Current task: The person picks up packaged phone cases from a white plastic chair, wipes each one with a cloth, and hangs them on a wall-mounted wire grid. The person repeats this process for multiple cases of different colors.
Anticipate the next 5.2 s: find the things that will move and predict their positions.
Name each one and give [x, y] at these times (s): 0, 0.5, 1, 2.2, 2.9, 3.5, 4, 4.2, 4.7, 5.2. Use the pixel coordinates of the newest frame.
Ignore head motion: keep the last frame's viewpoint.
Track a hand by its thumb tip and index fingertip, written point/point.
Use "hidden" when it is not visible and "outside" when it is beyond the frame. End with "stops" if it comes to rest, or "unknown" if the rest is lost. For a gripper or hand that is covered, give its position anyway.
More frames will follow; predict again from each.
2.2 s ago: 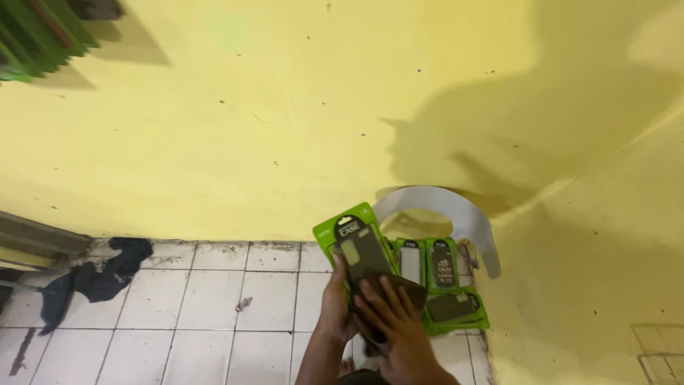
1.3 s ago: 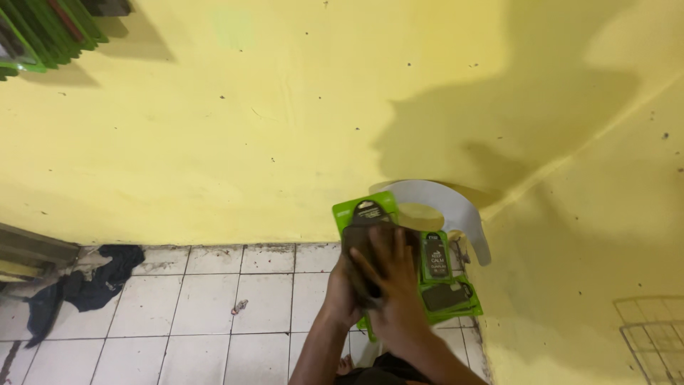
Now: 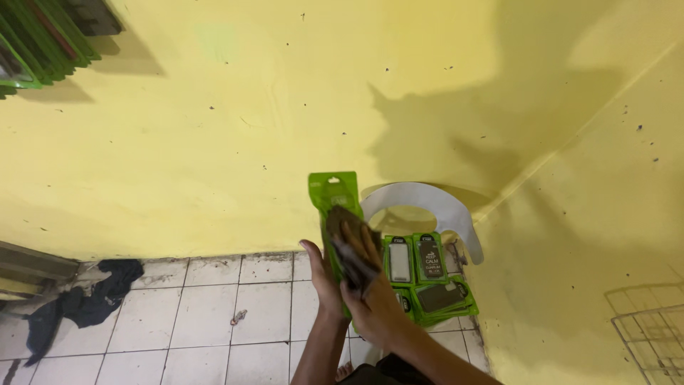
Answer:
black ribbed phone case in green package: [340, 237] [379, 221] [377, 298] [299, 331] [133, 336] outside outside outside outside hidden
dark brown wiping cloth: [355, 246] [388, 241] [407, 290] [407, 269] stops
left hand: [301, 247]/[339, 224] [355, 237]/[372, 215] [379, 296]/[368, 288] [292, 342]/[268, 325] [90, 346]/[82, 353] outside outside outside outside [154, 209]/[170, 207]
right hand: [340, 281]/[337, 233] [383, 245]/[379, 226] [415, 262]/[410, 269] [288, 291]/[295, 299] [132, 304]/[140, 309] outside outside outside outside [216, 236]/[223, 228]

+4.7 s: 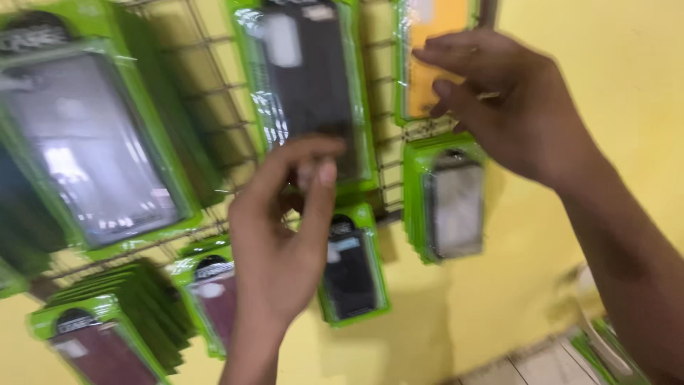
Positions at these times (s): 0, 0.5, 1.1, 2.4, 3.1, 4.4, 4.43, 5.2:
Keep Calm phone case in green package: [626, 338] [626, 338] [626, 338] [626, 338] [622, 332] outside outside [665, 303]
dark brown wiping cloth: [615, 351] [615, 351] [615, 351] [602, 343] outside outside outside outside
left hand: [325, 175]/[330, 160] [484, 353]/[490, 346] outside [634, 369]/[632, 364] [678, 317]/[640, 303] outside outside outside
right hand: [442, 87]/[423, 58] [563, 368]/[548, 356] outside [635, 327]/[637, 322] outside outside outside outside

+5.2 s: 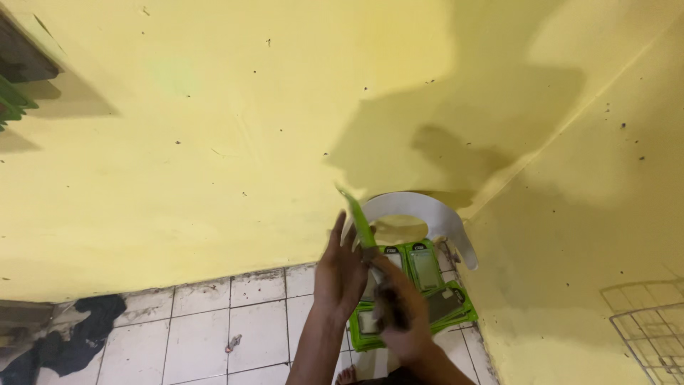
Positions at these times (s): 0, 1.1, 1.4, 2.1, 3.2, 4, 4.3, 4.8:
Keep Calm phone case in green package: [363, 233] [369, 278] [365, 261] [398, 242] [383, 297] outside outside outside
dark brown wiping cloth: [389, 302] [354, 240] [364, 251] [413, 285] [416, 267] [409, 265] stops
left hand: [335, 236]/[346, 217] [346, 261]/[360, 239] [342, 257]/[359, 236] [368, 225]/[389, 218] [355, 281]/[369, 278] outside outside outside
right hand: [378, 288]/[385, 259] [345, 276]/[329, 232] [355, 289]/[344, 241] [414, 316]/[403, 272] [422, 284]/[419, 287] [222, 355]/[219, 355] [185, 339]/[185, 347] outside

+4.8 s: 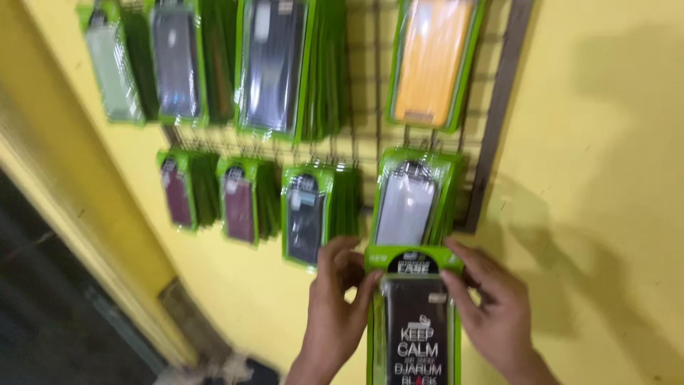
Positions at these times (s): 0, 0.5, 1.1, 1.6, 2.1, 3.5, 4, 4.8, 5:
Keep Calm phone case in green package: [414, 329] [467, 59] [491, 16] [429, 21] hidden hidden hidden hidden hidden
left hand: [378, 274]/[360, 243] outside outside [457, 62]/[427, 15] [494, 350]/[509, 346] outside outside outside outside
right hand: [445, 277]/[450, 244] outside outside [516, 58]/[528, 27] outside outside outside outside outside

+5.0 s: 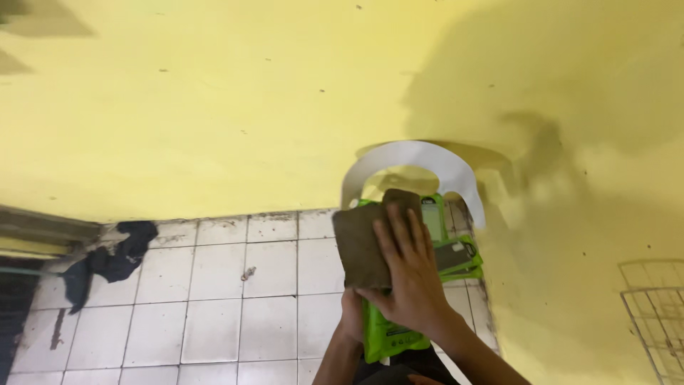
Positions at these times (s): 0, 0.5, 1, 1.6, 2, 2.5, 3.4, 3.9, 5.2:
clear phone case in green package: [389, 299] [277, 255] [294, 257] [290, 270] [294, 246] [325, 275] [320, 263] [327, 260] [323, 277]
dark brown wiping cloth: [372, 241] [280, 323] [411, 242] [254, 270] [309, 274] [321, 250] [318, 272] [384, 287] [390, 231]
left hand: [358, 270]/[384, 250] [218, 261]/[273, 225] [269, 259]/[267, 231] [223, 269]/[262, 228] [249, 262]/[295, 231] [279, 278]/[318, 246] [263, 265]/[309, 235] [281, 253]/[314, 231] [318, 263]/[319, 259]
right hand: [356, 285]/[380, 219] [301, 356]/[289, 309] [436, 253]/[423, 233] [269, 332]/[236, 281] [295, 325]/[312, 267] [322, 290]/[315, 250] [307, 350]/[288, 295] [398, 339]/[385, 310] [334, 251]/[328, 245]

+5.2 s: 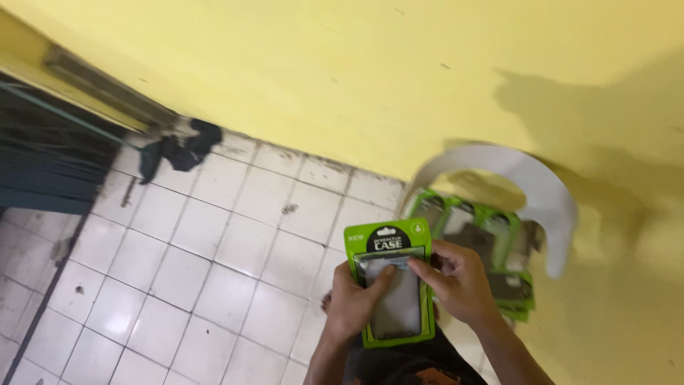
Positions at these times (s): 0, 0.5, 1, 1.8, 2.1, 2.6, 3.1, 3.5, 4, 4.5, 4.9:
clear phone case in green package: [391, 287] [216, 286] [152, 166] hidden hidden hidden hidden hidden hidden hidden hidden
dark brown wiping cloth: [470, 244] [470, 244] [470, 244] [470, 244] [470, 244] [470, 244] [470, 244] [470, 244] [470, 244] [470, 244] [491, 231]
left hand: [391, 270]/[391, 263] [217, 260]/[219, 252] [139, 165]/[116, 134] unknown
right hand: [413, 264]/[407, 252] [235, 250]/[232, 244] [209, 153]/[208, 137] unknown

